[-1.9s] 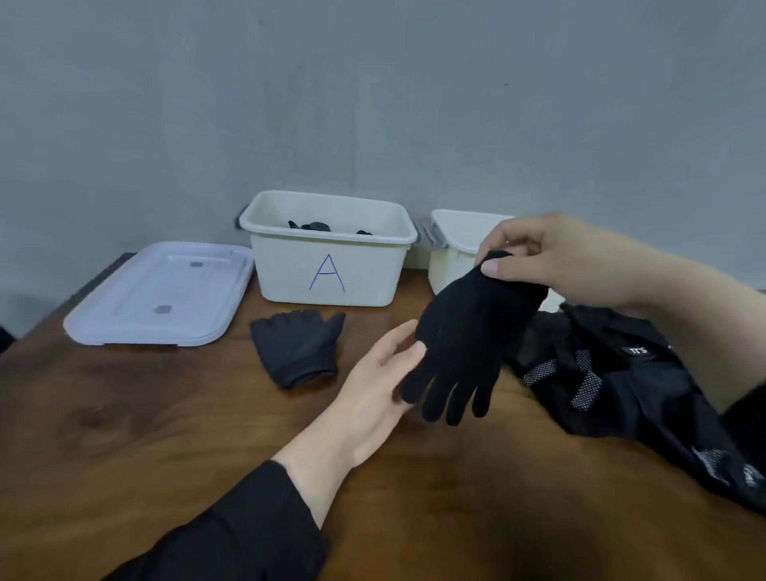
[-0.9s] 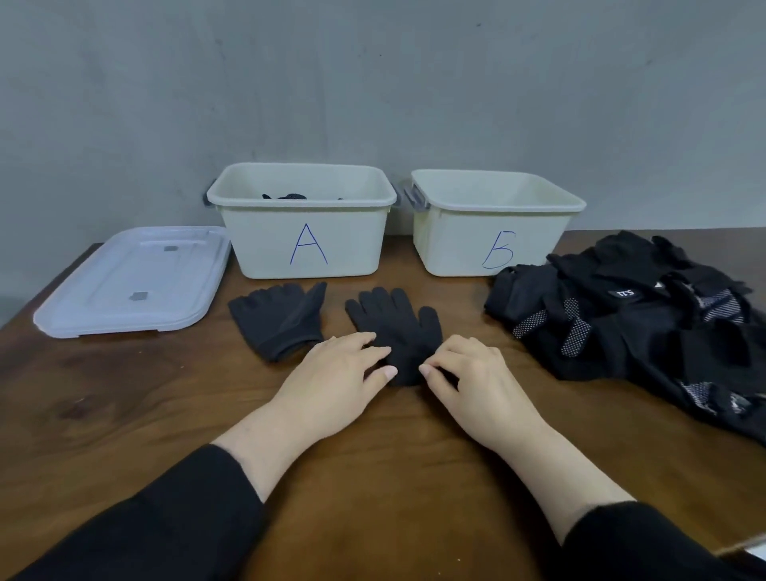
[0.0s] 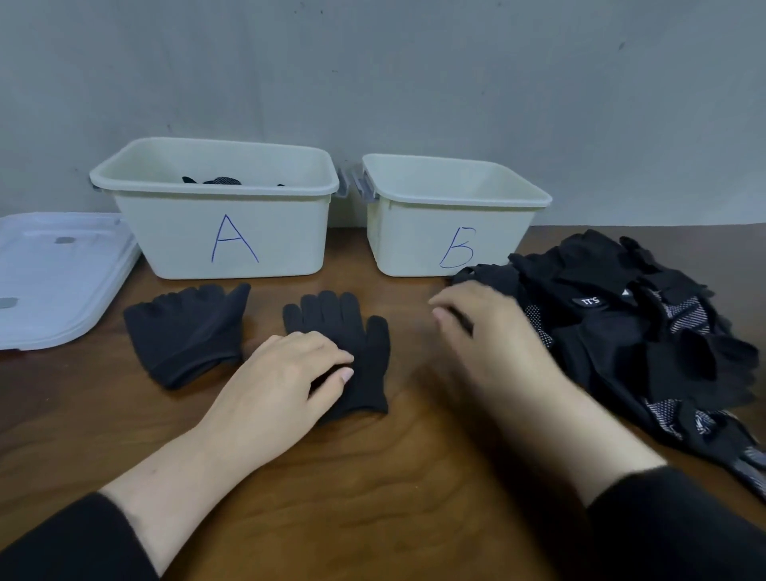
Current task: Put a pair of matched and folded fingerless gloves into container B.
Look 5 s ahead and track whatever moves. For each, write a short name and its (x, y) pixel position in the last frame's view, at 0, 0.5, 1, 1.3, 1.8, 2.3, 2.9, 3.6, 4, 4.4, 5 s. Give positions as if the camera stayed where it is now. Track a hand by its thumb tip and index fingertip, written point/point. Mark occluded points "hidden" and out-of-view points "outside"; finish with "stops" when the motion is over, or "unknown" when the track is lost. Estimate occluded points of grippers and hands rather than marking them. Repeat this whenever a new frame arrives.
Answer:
black full-finger knit glove: (343, 347) (343, 347) (343, 347) (343, 347) (343, 347) (343, 347) (343, 347) (343, 347) (343, 347) (343, 347) (303, 375)
black full-finger glove with dotted palm: (519, 348) (522, 353) (454, 258) (369, 297) (348, 333) (368, 310) (427, 278) (379, 265) (321, 297) (333, 341) (327, 341)
left hand: (347, 368)/(354, 362) (359, 358)/(369, 341) (341, 324)/(337, 269) (327, 302)/(331, 267) (322, 313)/(330, 287) (333, 307)/(321, 263) (278, 291)/(293, 265) (259, 281)/(271, 259) (250, 280)/(262, 259) (291, 306)/(287, 291) (281, 317)/(294, 295)
right hand: (440, 309)/(432, 305) (503, 337)/(489, 321) (476, 213)/(481, 225) (398, 258)/(389, 267) (390, 306)/(363, 306) (372, 261)/(365, 268) (444, 207)/(424, 202) (368, 194)/(372, 192) (340, 307)/(337, 304) (344, 387)/(339, 358) (334, 392)/(324, 380)

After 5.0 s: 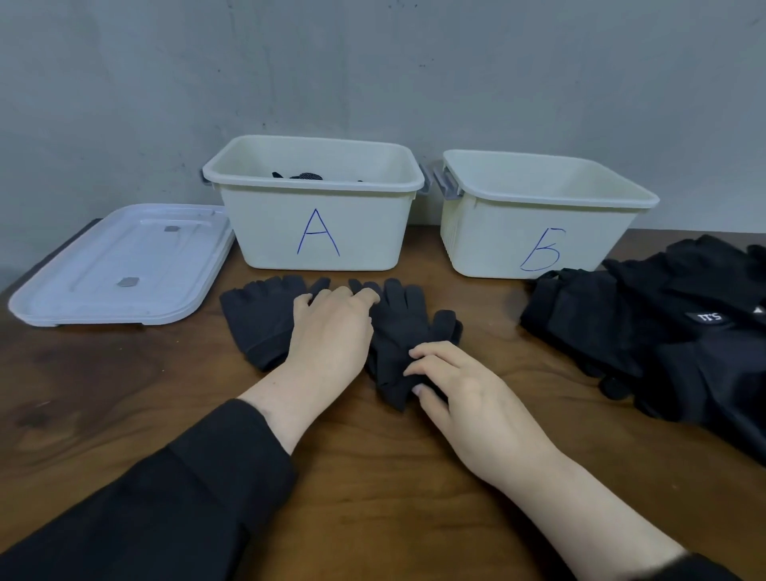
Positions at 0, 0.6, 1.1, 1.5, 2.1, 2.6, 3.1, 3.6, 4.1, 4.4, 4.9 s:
black fingerless 5.11 glove: (262, 319) (262, 319) (262, 319) (262, 319) (262, 319) (262, 319) (262, 319) (262, 319) (262, 319) (270, 293) (468, 230)
black full-finger knit glove: (401, 371) (374, 384) hidden hidden hidden hidden hidden hidden hidden hidden hidden
black full-finger glove with dotted palm: (403, 338) (380, 344) (346, 322) stops
black fingerless 5.11 glove: (563, 305) (563, 305) (564, 305) (583, 298) (513, 322) (476, 365) (495, 280) (467, 321) (492, 319) stops
left hand: (362, 310)/(374, 289) (388, 332)/(383, 335) (480, 343)/(478, 317) (460, 334)/(460, 308) (453, 299)/(457, 279) (451, 289)/(457, 289) (403, 278)/(418, 254) (380, 288)/(390, 280) (294, 340)/(278, 321) (273, 306)/(274, 309) (411, 242)/(434, 237)
right hand: (416, 390)/(404, 377) (405, 373)/(391, 365) (556, 343)/(561, 311) (623, 269)/(616, 270) (535, 287)/(520, 307) (487, 290)/(482, 303) (558, 235)/(555, 237) (467, 354)/(461, 332) (368, 381)/(351, 349) (372, 380)/(354, 350) (476, 282)/(448, 271)

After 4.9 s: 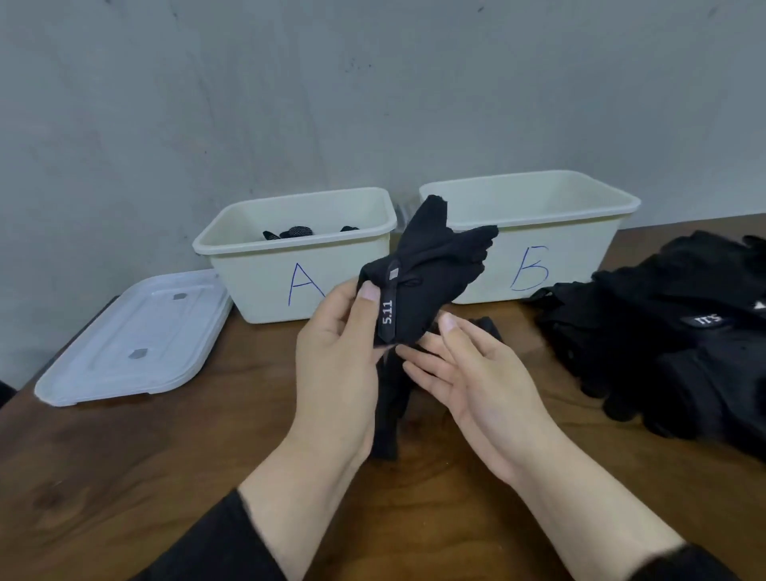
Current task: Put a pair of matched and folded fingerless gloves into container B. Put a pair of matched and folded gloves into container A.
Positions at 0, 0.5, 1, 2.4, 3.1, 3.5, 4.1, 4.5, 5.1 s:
black fingerless 5.11 glove: (423, 271) (456, 315) (459, 344) (444, 340) (429, 284) (545, 142) (480, 198) (496, 220) (496, 220)
black fingerless 5.11 glove: (483, 331) (483, 331) (483, 331) (455, 356) (434, 292) (548, 154) (487, 206) (497, 226) hidden
left hand: (367, 290)/(391, 281) (433, 342)/(438, 365) (446, 377)/(448, 361) (416, 316)/(424, 307) (399, 260)/(400, 254) (416, 282)/(428, 275) (409, 290)/(418, 285) (414, 295)/(421, 288) (478, 324)/(479, 303)
right hand: (440, 319)/(418, 309) (477, 318)/(478, 295) (502, 323)/(493, 323) (475, 331)/(464, 284) (484, 309)/(471, 300) (594, 105)/(598, 79) (499, 177)/(500, 178) (501, 204)/(521, 211) (619, 179)/(611, 200)

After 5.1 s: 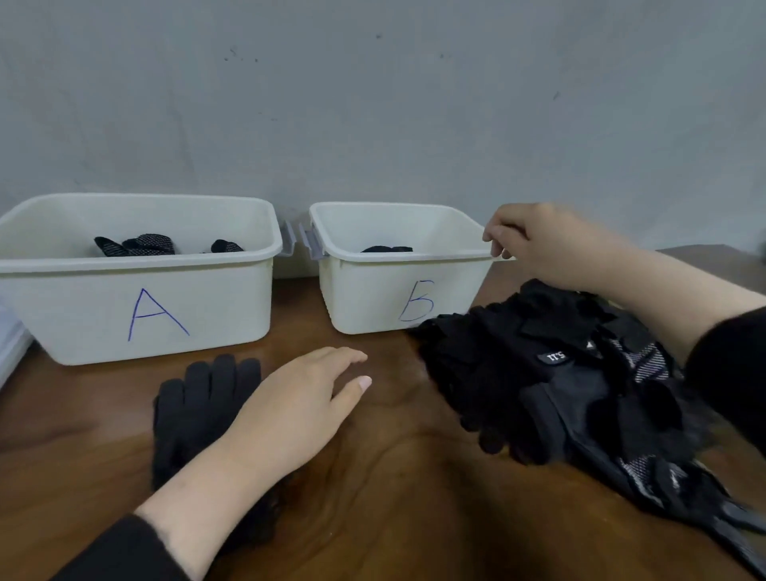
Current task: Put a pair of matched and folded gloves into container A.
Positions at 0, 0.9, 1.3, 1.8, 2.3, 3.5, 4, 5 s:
black full-finger glove with dotted palm: (201, 425) (201, 425) (201, 425) (201, 425) (201, 425) (307, 401) (406, 323) (366, 408)
black full-finger glove with dotted palm: hidden (562, 278) (554, 279) (427, 396) (372, 345) (374, 494) stops
left hand: (369, 368)/(370, 342) (433, 412)/(431, 384) (442, 392)/(419, 337) (356, 414)/(371, 424) (231, 489)/(228, 470) (291, 396)/(309, 395) (299, 423)/(314, 400) (339, 454)/(343, 427)
right hand: (496, 230)/(489, 247) (588, 252)/(579, 266) (597, 183)/(592, 205) (437, 293)/(445, 319) (393, 327)/(385, 338) (334, 420)/(310, 399) (406, 288)/(396, 289) (393, 474)/(378, 452)

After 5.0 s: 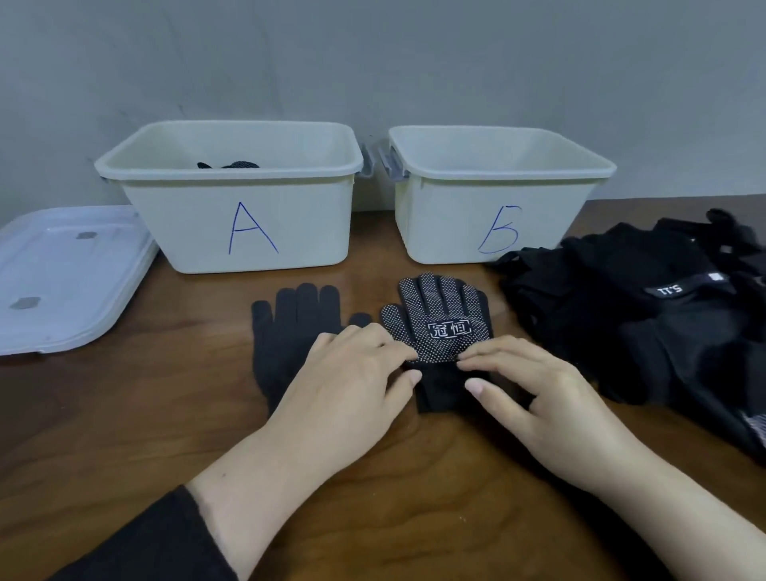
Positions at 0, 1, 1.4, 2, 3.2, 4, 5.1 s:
black full-finger glove with dotted palm: (440, 393) (440, 393) (440, 393) (459, 354) (453, 354) (451, 345) (437, 335)
left hand: (416, 363)/(419, 342) (394, 307)/(404, 283) (417, 299)/(419, 291) (453, 403)/(450, 380) (434, 367)/(442, 323) (434, 368)/(437, 343) (410, 319)/(412, 300)
right hand: (470, 386)/(454, 367) (476, 316)/(472, 292) (459, 313)/(458, 305) (482, 427)/(465, 388) (470, 365)/(465, 334) (473, 367)/(460, 351) (473, 333)/(458, 323)

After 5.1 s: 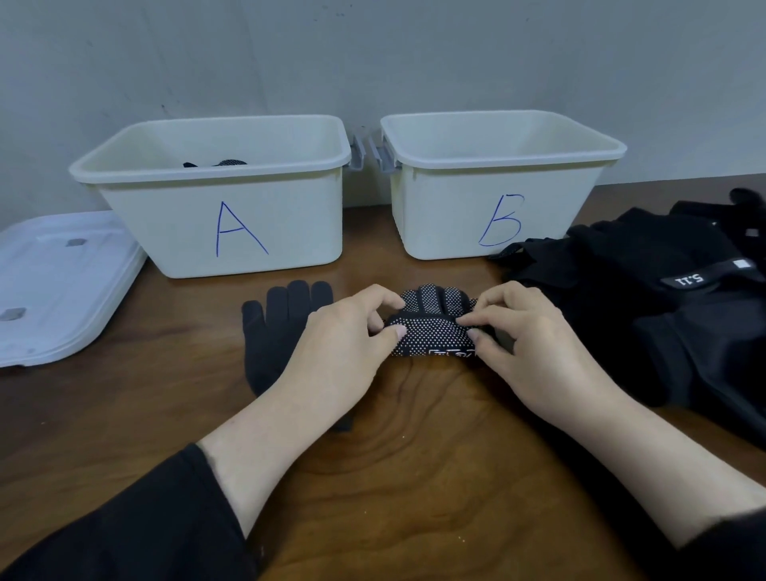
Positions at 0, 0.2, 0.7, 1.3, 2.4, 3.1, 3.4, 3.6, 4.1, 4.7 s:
black full-finger glove with dotted palm: (432, 326) (429, 324) (440, 322) (446, 345) (447, 345) (302, 101) (231, 111) (189, 140) (161, 159) (161, 159)
black full-finger glove with dotted palm: (432, 337) (428, 335) (441, 331) (445, 346) (450, 345) (307, 104) (234, 112) (192, 141) (161, 159) (161, 159)
left hand: (404, 320)/(406, 300) (384, 316)/(395, 295) (425, 349)/(430, 298) (409, 322)/(419, 301) (367, 306)/(387, 293) (166, 225)/(165, 180) (122, 215)/(120, 169) (105, 205)/(109, 168) (110, 208)/(106, 164) (347, 305)/(366, 280)
right hand: (473, 333)/(457, 322) (468, 340)/(455, 327) (465, 341)/(449, 313) (473, 341)/(461, 334) (443, 347)/(427, 334) (310, 96)/(300, 104) (243, 113)/(239, 112) (202, 141)/(200, 140) (180, 113)/(192, 127) (409, 347)/(399, 340)

